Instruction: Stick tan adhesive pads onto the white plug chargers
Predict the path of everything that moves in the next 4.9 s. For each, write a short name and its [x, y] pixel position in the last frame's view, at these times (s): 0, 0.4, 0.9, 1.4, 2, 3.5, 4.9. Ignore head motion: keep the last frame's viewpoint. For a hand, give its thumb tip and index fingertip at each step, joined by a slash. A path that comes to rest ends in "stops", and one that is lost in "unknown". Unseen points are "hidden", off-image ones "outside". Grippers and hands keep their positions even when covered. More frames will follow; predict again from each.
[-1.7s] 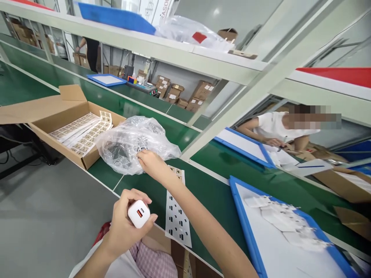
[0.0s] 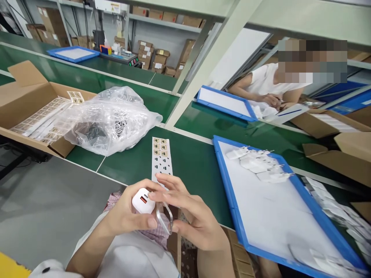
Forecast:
white plug charger: [143, 202] [148, 216] [148, 209] [154, 210] [157, 207] [182, 176] [178, 179]
silver trim ring: [165, 218] [163, 231] [165, 209] [155, 211] [157, 208] [183, 177] [181, 180]
left hand: [163, 228]/[161, 200] [168, 248]/[164, 226] [171, 231]/[172, 193] [151, 212]/[162, 191] [151, 204]/[152, 192] [174, 180]/[181, 162] [170, 181]/[178, 169]
right hand: [169, 225]/[157, 192] [170, 229]/[156, 202] [163, 219]/[163, 204] [157, 221]/[155, 198] [159, 215]/[155, 198] [183, 178]/[190, 161] [181, 183]/[180, 173]

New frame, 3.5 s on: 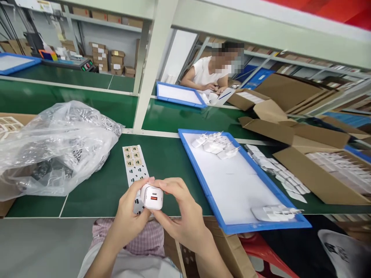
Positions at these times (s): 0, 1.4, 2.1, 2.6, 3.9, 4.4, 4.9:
white plug charger: [152, 197] [154, 192] [166, 180] stops
white plug charger: hidden hidden hidden [180, 157] [85, 227] outside [77, 266]
left hand: [148, 199]/[149, 179] [147, 196]/[152, 180] [144, 190]/[148, 183] [136, 191]/[143, 183] [100, 213]/[80, 199] [78, 267]/[53, 240] [97, 237]/[78, 247]
right hand: [154, 200]/[153, 184] [157, 195]/[154, 186] [194, 133]/[199, 129] [204, 122]/[203, 129] [74, 191]/[71, 202] unknown

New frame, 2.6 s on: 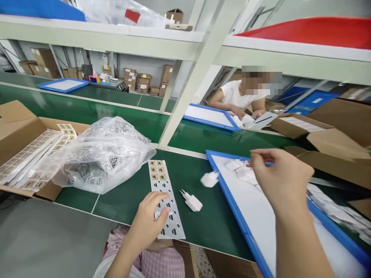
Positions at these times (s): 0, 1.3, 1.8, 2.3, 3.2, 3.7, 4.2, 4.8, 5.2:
white plug charger: [210, 179] [122, 226] [92, 267] [116, 264] [162, 268] [168, 248] [181, 265] [181, 260] [195, 240]
silver trim ring: hidden hidden hidden hidden [163, 249] [184, 259] [179, 260] [175, 257] [190, 239]
left hand: [163, 204]/[170, 198] [134, 216]/[123, 198] [125, 256]/[110, 226] [136, 236]/[125, 239] [186, 267]/[169, 247] [182, 260]/[172, 229] outside/[170, 239] [161, 238]/[154, 228] [187, 226]/[178, 211]
right hand: [240, 146]/[239, 153] [119, 190]/[114, 199] unknown

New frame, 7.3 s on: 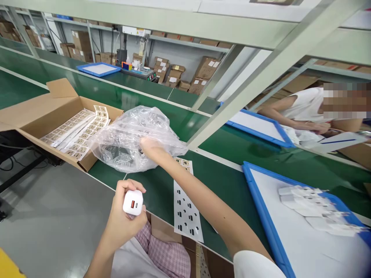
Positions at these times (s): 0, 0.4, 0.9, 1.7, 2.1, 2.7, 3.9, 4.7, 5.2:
white plug charger: [133, 202] [148, 214] [206, 258] [221, 271] [223, 265] [219, 261] [183, 208] [178, 191] [179, 190]
silver trim ring: hidden [173, 191] [225, 264] [224, 273] [224, 265] [220, 261] [184, 208] hidden hidden
tan adhesive pad: [187, 175] [187, 175] [187, 175] [187, 175] [187, 175] [187, 175] [187, 175] [184, 178] [193, 185]
left hand: [139, 203]/[133, 191] [156, 219]/[154, 206] outside/[220, 251] outside/[216, 261] [218, 274]/[220, 263] [219, 268]/[216, 251] [186, 203]/[180, 195] [186, 185]/[181, 174] [189, 183]/[184, 171]
right hand: [133, 146]/[136, 143] [174, 183]/[180, 188] [228, 270]/[240, 277] outside/[227, 250] [212, 277]/[229, 241] outside/[240, 261] [190, 178]/[187, 172] [182, 177]/[184, 178] [198, 185]/[193, 189]

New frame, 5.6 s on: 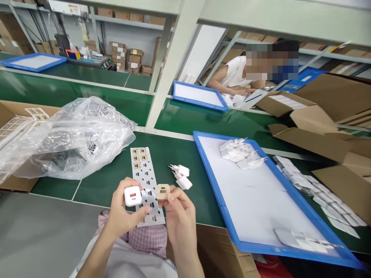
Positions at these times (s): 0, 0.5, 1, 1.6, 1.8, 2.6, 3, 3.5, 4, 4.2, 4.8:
white plug charger: [133, 196] [144, 231] [158, 241] [144, 223] [148, 228] [150, 233] [151, 233] [152, 233] [152, 231] [151, 230] [147, 226]
silver trim ring: [133, 196] [144, 232] [159, 241] [144, 223] [149, 228] [150, 233] [151, 233] [152, 233] [152, 231] [151, 230] [147, 226]
tan adhesive pad: [163, 192] [156, 237] [168, 223] [163, 233] [155, 242] [151, 238] [152, 237] [152, 236] [152, 232] [151, 230] [144, 223]
left hand: [150, 204]/[138, 184] [144, 267]/[151, 221] [172, 274]/[160, 217] [148, 244]/[151, 211] [145, 255]/[158, 212] [151, 257]/[163, 221] [152, 254]/[164, 222] [155, 251]/[164, 222] [155, 249]/[163, 217] [156, 249]/[162, 215] [153, 246]/[157, 211]
right hand: [169, 189]/[169, 203] [167, 236]/[165, 259] [179, 226]/[175, 242] [177, 234]/[174, 256] [168, 242]/[166, 265] [163, 240]/[160, 257] [165, 239]/[161, 257] [163, 236]/[162, 255] [159, 236]/[161, 253] [159, 233]/[158, 246] [157, 225]/[165, 235]

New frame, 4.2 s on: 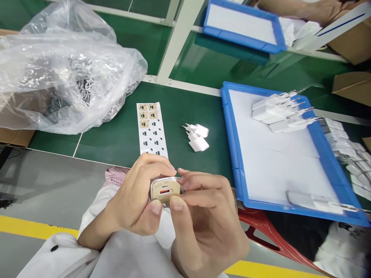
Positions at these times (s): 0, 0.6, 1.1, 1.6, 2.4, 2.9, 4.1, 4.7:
white plug charger: [165, 191] [158, 185] [158, 186] [157, 180] [160, 175] [162, 180] [191, 195] [297, 191]
silver trim ring: [165, 191] [158, 185] [158, 186] [157, 180] [160, 175] [162, 180] [192, 196] hidden
tan adhesive pad: [166, 192] [159, 185] [158, 186] [158, 180] [160, 175] [163, 181] [192, 196] hidden
left hand: [172, 213]/[181, 174] [167, 209]/[173, 169] [143, 201]/[172, 175] [132, 215]/[161, 167] [137, 198]/[160, 158] [139, 222]/[166, 165] [203, 194]/[202, 189] [177, 159]/[176, 156]
right hand: [172, 192]/[171, 206] [169, 183]/[181, 195] [148, 185]/[162, 169] [146, 173]/[159, 170] [177, 157]/[174, 177] [174, 161]/[170, 173] [215, 184]/[179, 165] [293, 187]/[311, 184]

